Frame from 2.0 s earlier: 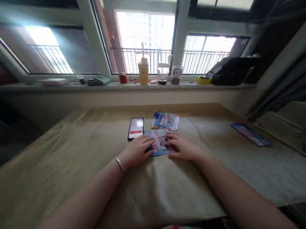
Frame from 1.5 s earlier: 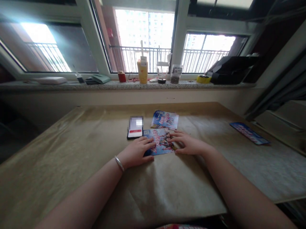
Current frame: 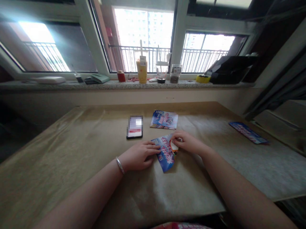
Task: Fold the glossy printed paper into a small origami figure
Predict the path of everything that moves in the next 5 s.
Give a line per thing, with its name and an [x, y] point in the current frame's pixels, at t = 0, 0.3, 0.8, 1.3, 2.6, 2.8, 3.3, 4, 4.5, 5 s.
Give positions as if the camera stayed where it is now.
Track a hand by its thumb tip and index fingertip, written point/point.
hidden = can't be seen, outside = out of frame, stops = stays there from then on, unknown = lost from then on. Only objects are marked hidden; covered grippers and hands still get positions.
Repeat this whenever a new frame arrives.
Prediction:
left hand: [151, 160]/[163, 152] [157, 163]/[165, 155] [156, 157]/[164, 149] [159, 159]/[164, 151] [153, 156]/[160, 149] [152, 155]/[159, 148] [151, 154]/[158, 147] [151, 153]/[158, 148] stops
right hand: [173, 141]/[171, 144] [170, 144]/[166, 144] [166, 143]/[163, 142] [167, 144]/[165, 145] [167, 146]/[162, 144] [166, 147]/[160, 142] [164, 148]/[158, 143] stops

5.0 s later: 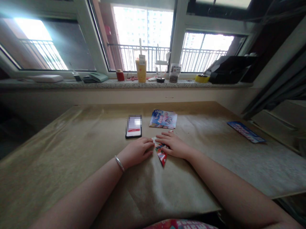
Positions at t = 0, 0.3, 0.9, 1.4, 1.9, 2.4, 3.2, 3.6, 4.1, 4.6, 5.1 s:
left hand: [152, 151]/[156, 147] [153, 151]/[155, 148] [159, 152]/[156, 146] [159, 152]/[158, 144] [160, 151]/[158, 145] [160, 151]/[162, 145] [161, 152]/[164, 146] [160, 153]/[164, 146] [160, 153]/[163, 146] [161, 152]/[166, 147] [160, 152]/[167, 147]
right hand: [161, 149]/[155, 141] [161, 150]/[155, 141] [162, 151]/[157, 143] [163, 150]/[159, 143] [164, 148]/[163, 146] [166, 147]/[164, 146] [167, 148]/[169, 146] [168, 148]/[169, 146] [170, 148]/[169, 145] [170, 147]/[169, 146] [170, 143]/[169, 143]

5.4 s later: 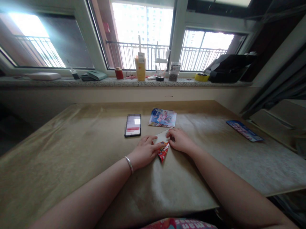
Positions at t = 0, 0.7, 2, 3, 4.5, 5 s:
right hand: [170, 140]/[168, 139] [171, 138]/[169, 136] [172, 132]/[172, 133] [174, 128]/[175, 129] [171, 143]/[167, 145] [166, 143]/[165, 141]

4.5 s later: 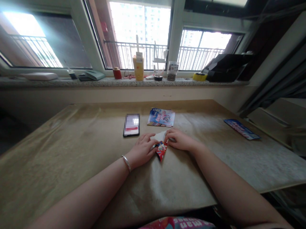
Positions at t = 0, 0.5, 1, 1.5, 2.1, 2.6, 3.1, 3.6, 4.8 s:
glossy printed paper sheet: [161, 143] [159, 138] [157, 137] stops
left hand: [157, 148]/[159, 145] [154, 147]/[160, 147] [155, 147]/[159, 144] [151, 146]/[157, 145] [149, 146]/[155, 144] [143, 143]/[150, 144] [137, 143]/[145, 145] [134, 143]/[143, 145] [151, 143]/[151, 142]
right hand: [169, 143]/[165, 144] [164, 142]/[164, 140] [163, 142]/[160, 143] [163, 142]/[160, 143] [163, 141]/[159, 142] [163, 141]/[160, 142] [163, 141]/[159, 142] [163, 141]/[159, 142] [160, 142]/[158, 139]

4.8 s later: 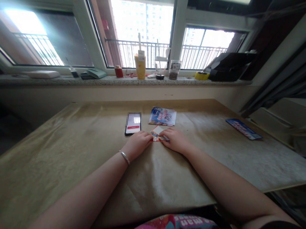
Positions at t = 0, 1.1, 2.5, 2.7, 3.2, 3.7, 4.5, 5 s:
left hand: [153, 141]/[153, 140] [153, 140]/[152, 142] [147, 137]/[142, 139] [147, 138]/[141, 139] [152, 139]/[151, 140] [155, 140]/[151, 142] [149, 140]/[148, 141] [147, 140]/[146, 142]
right hand: [162, 140]/[160, 138] [159, 141]/[159, 142] [170, 136]/[168, 137] [170, 136]/[169, 137] [164, 139]/[163, 140] [161, 141]/[160, 141] [168, 137]/[167, 138] [174, 136]/[173, 136]

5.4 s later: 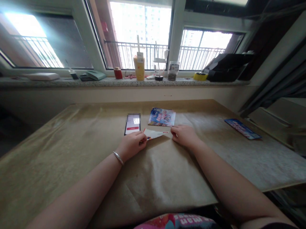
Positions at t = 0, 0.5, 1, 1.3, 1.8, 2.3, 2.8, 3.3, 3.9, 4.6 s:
glossy printed paper sheet: [154, 134] [154, 136] [155, 143] [159, 145] [160, 144] [158, 142] [156, 139] [160, 137] stops
left hand: [145, 141]/[144, 142] [150, 144]/[151, 143] [149, 143]/[153, 140] [150, 146]/[153, 137] [150, 152]/[155, 144] [153, 148]/[153, 145] [149, 144]/[147, 143] [152, 148]/[154, 146] [153, 149]/[155, 144] [150, 147]/[153, 144]
right hand: [175, 135]/[174, 136] [163, 139]/[164, 137] [164, 139]/[164, 134] [164, 139]/[163, 135] [164, 139]/[161, 131] [161, 153]/[158, 142] [163, 142]/[163, 142] [166, 136]/[168, 137] [171, 130]/[173, 132] [171, 135]/[175, 137]

